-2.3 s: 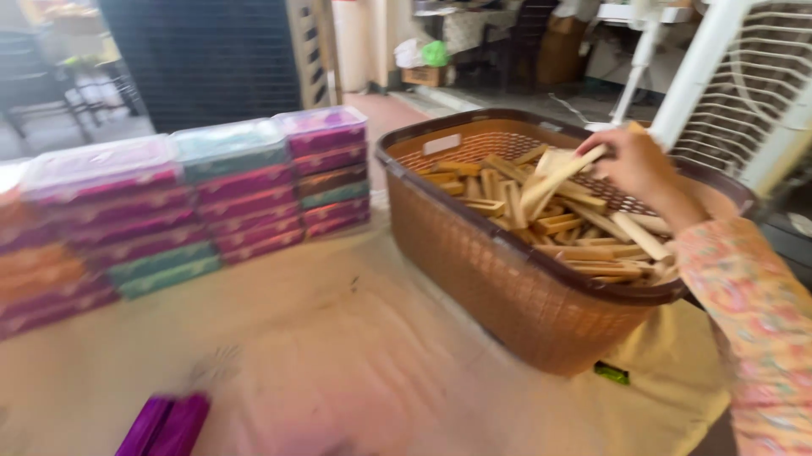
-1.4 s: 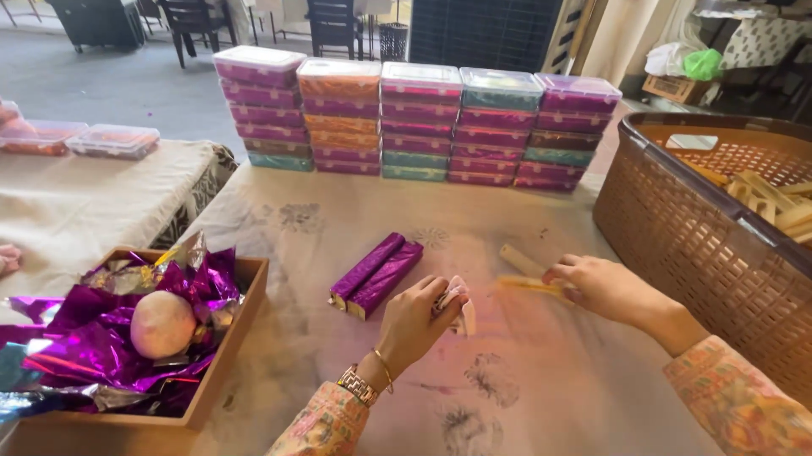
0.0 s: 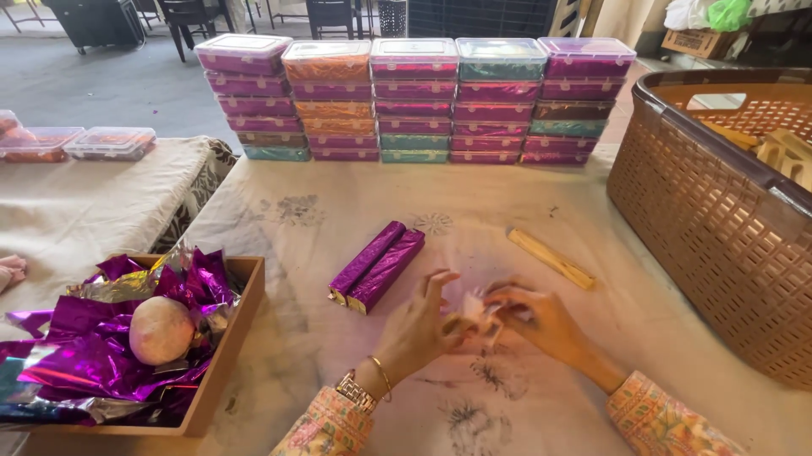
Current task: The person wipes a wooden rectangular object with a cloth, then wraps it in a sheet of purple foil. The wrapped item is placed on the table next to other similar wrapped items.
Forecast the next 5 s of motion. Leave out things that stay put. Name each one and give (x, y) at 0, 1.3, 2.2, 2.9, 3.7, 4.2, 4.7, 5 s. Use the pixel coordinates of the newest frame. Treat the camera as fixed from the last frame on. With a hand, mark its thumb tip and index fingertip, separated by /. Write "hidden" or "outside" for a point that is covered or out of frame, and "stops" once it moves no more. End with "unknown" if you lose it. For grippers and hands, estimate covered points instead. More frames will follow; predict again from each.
small pale pink cloth: (480, 315) (509, 292) (494, 312) (513, 291) (472, 334) (488, 329) (510, 310) (497, 324)
left hand: (470, 335)/(449, 275) (464, 339)/(457, 287) (463, 341)/(461, 292) (469, 342)/(464, 292) (465, 344)/(457, 284) stops
right hand: (498, 313)/(488, 298) (509, 310)/(505, 291) (493, 327)/(485, 303) (512, 308)/(503, 283) (476, 349)/(463, 311) (490, 335)/(471, 309) (502, 321)/(490, 294) (491, 335)/(482, 310)

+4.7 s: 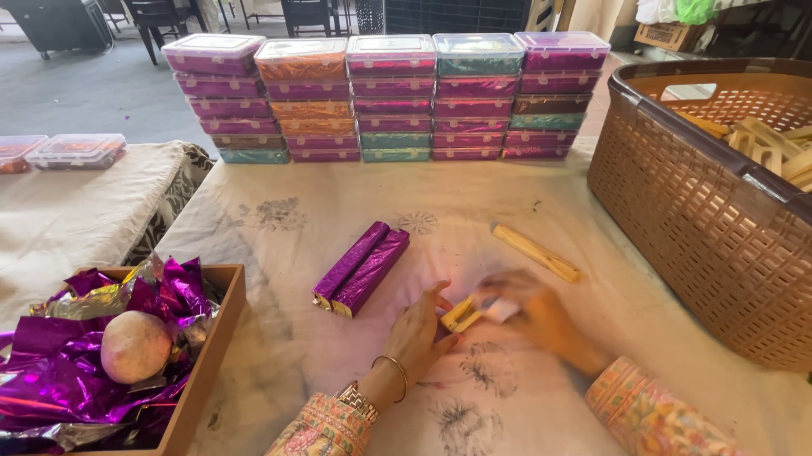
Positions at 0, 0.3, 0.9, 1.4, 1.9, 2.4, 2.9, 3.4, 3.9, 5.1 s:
small pale pink cloth: (500, 308) (488, 322) (499, 306) (496, 309) (492, 310) (487, 311) (490, 313) (488, 307) (476, 320) (504, 292)
right hand: (493, 319)/(479, 292) (482, 334)/(472, 309) (495, 325)/(483, 299) (491, 326)/(483, 303) (492, 326)/(479, 303) (488, 326)/(468, 300) (486, 328)/(474, 304) (485, 323)/(473, 303) (485, 331)/(461, 307) (501, 310)/(487, 289)

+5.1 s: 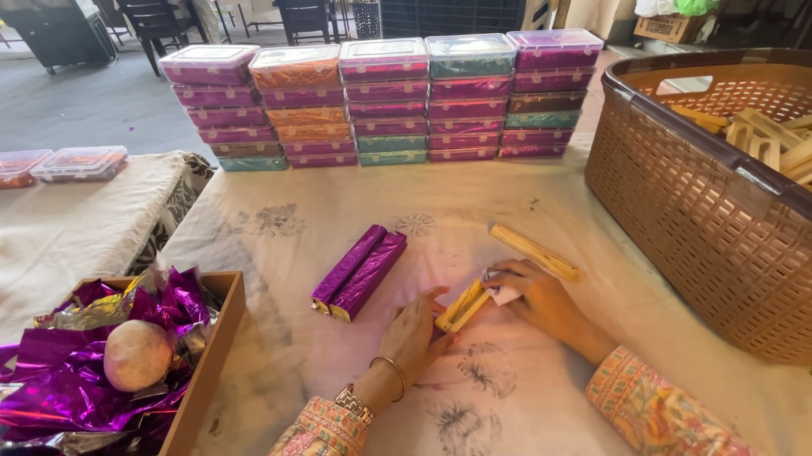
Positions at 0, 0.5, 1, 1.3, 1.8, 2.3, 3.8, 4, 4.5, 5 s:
small pale pink cloth: (501, 291) (495, 301) (472, 321) (491, 297) (495, 296) (497, 288) (480, 316) (492, 290) stops
right hand: (500, 309)/(485, 289) (495, 321)/(480, 295) (477, 332)/(456, 307) (491, 319)/(475, 286) (488, 317)/(481, 293) (498, 309)/(483, 290) (476, 332)/(465, 306) (494, 315)/(481, 291) (503, 298)/(486, 276) (494, 304)/(475, 283)

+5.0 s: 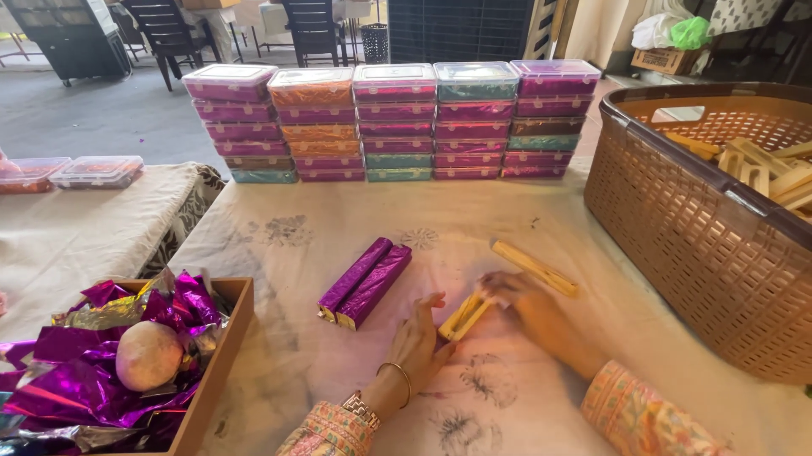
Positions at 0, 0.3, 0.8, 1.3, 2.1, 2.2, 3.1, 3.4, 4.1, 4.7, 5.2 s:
slotted wooden block: (468, 313) (474, 306) (470, 310) (473, 311) (469, 311) (471, 308) (465, 314) (467, 301) (486, 315) stops
small pale pink cloth: (497, 300) (476, 337) (481, 330) (505, 296) (502, 303) (485, 331) (484, 304) (514, 277) (473, 322) (453, 333) (483, 332)
left hand: (452, 348)/(440, 295) (452, 347)/(442, 294) (454, 349)/(444, 299) (455, 349)/(453, 308) (454, 347)/(452, 308) (453, 348)/(451, 307) (450, 347)/(447, 306) (436, 329)/(437, 296) (459, 351)/(447, 330) (452, 350)/(438, 325) (455, 351)/(439, 334)
right hand: (498, 316)/(479, 295) (484, 344)/(467, 315) (481, 343)/(468, 320) (509, 307)/(498, 289) (503, 321)/(488, 299) (489, 338)/(473, 315) (491, 323)/(473, 300) (522, 289)/(506, 264) (483, 327)/(469, 310) (469, 351)/(461, 327) (487, 334)/(475, 319)

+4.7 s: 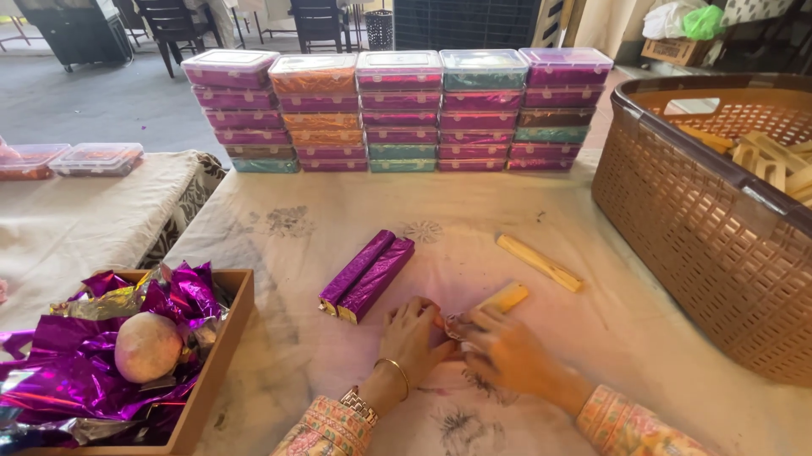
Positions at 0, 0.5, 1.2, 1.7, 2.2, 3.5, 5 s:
small pale pink cloth: (455, 329) (486, 328) (458, 332) (461, 329) (483, 316) (461, 329) (510, 282)
right hand: (472, 348)/(463, 323) (490, 331)/(478, 315) (473, 350)/(464, 334) (474, 350)/(466, 325) (493, 327)/(482, 311) (475, 343)/(463, 320) (511, 304)/(507, 290)

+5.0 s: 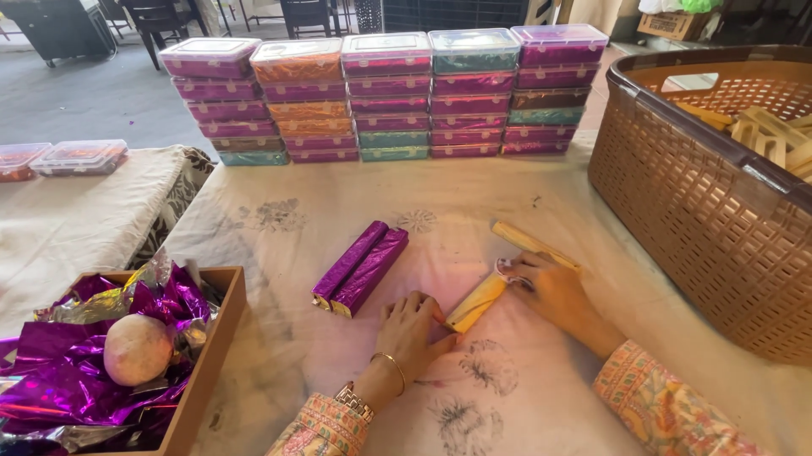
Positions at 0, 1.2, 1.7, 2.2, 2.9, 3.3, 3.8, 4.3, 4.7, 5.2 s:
small pale pink cloth: (506, 271) (502, 271) (489, 288) (462, 317) (490, 281) (454, 318) (489, 296) (499, 287) (499, 288) (480, 302)
left hand: (455, 341)/(438, 320) (457, 341)/(440, 319) (454, 340)/(439, 316) (454, 339)/(439, 316) (456, 336)/(439, 317) (457, 339)/(439, 313) (447, 330)/(442, 310) (450, 329)/(444, 317) (454, 334)/(446, 306) (453, 337)/(448, 297)
right hand: (508, 293)/(503, 279) (506, 296)/(499, 281) (488, 314)/(477, 298) (475, 333)/(459, 314) (488, 313)/(477, 296) (472, 336)/(458, 315) (496, 305)/(479, 285) (501, 298)/(491, 285) (495, 305)/(490, 289) (486, 317)/(473, 291)

